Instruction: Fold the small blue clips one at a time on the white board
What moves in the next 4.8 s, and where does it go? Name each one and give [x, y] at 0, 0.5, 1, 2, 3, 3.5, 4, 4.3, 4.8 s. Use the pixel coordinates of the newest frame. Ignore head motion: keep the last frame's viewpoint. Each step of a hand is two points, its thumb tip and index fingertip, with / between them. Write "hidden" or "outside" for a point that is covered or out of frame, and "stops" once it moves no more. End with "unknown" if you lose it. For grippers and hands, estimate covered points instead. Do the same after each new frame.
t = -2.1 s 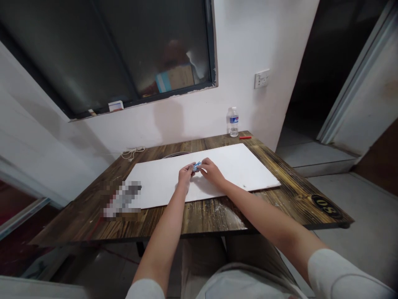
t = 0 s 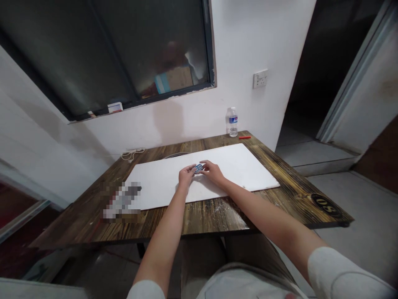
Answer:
left hand: [198, 168]/[196, 165] [200, 168]/[199, 166] [192, 166]/[191, 164] [193, 165]/[191, 164] [200, 171]/[200, 169] [201, 171]/[199, 167] [199, 172]/[201, 167] [200, 175]/[202, 167] [203, 176]/[202, 167]
right hand: [199, 172]/[199, 163] [201, 170]/[198, 165] [201, 177]/[206, 171] [206, 175]/[211, 170] [203, 167]/[201, 168] [202, 171]/[198, 171] [204, 171]/[203, 170] [205, 173]/[204, 174] [206, 173]/[206, 173]

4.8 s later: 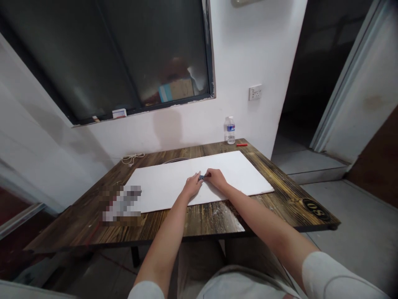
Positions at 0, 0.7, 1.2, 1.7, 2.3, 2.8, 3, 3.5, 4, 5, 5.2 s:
left hand: [202, 180]/[201, 171] [201, 179]/[204, 174] [204, 176]/[203, 170] [201, 175]/[200, 171] [198, 177]/[200, 176] [200, 180]/[202, 178] [202, 177]/[201, 172] [204, 174]/[202, 176] [203, 175]/[202, 178] stops
right hand: [205, 178]/[205, 177] [205, 176]/[206, 173] [206, 173]/[205, 168] [204, 175]/[203, 169] [203, 176]/[202, 176] [204, 178]/[203, 178] [203, 176]/[203, 174] [203, 173]/[205, 174] [203, 173]/[205, 175] [216, 172]/[216, 170] [209, 169]/[211, 171]

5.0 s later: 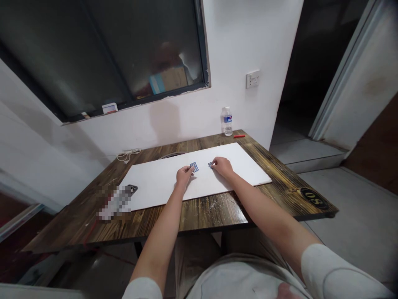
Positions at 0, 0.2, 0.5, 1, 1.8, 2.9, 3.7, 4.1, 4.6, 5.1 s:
small blue clip: hidden hidden hidden hidden [203, 162] [203, 167] [211, 166] hidden hidden hidden
right hand: [212, 166]/[213, 164] [205, 163]/[207, 165] [198, 171]/[202, 170] [200, 167]/[201, 168] [203, 163]/[204, 165] [199, 170]/[202, 171] [211, 163]/[214, 165] [197, 172]/[201, 170] stops

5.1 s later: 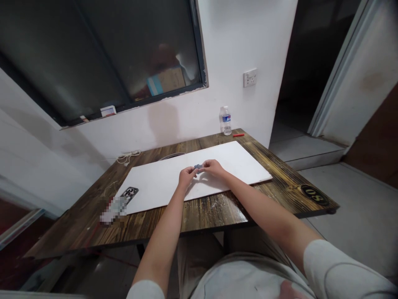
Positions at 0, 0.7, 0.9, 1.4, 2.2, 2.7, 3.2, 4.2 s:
right hand: [199, 170]/[203, 170] [212, 160]/[214, 157] [213, 163]/[217, 164] [198, 172]/[202, 171] [200, 167]/[201, 169] [201, 167]/[203, 169] [201, 165]/[203, 167] [210, 169]/[206, 171]

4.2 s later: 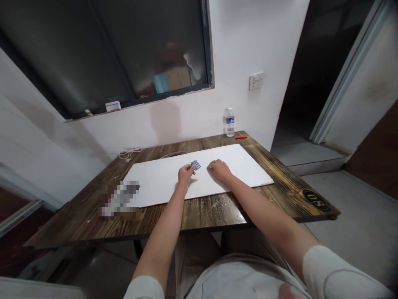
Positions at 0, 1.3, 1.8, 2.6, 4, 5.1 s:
right hand: [211, 169]/[208, 170] [202, 168]/[203, 170] [201, 168]/[203, 167] [202, 167]/[206, 170] [210, 163]/[211, 166] [202, 167]/[204, 169]

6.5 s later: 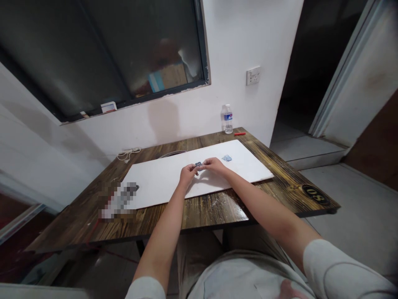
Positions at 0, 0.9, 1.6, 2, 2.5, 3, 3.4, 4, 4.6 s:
small blue clip: hidden hidden hidden [202, 163] [211, 166] [217, 163] [221, 160] [221, 160] hidden
right hand: [199, 167]/[203, 168] [210, 166]/[214, 166] [200, 167]/[204, 168] [202, 163]/[204, 166] [210, 164]/[213, 164] [215, 164]/[211, 166] [201, 165]/[202, 165] [199, 166]/[204, 168] [205, 167]/[205, 162]

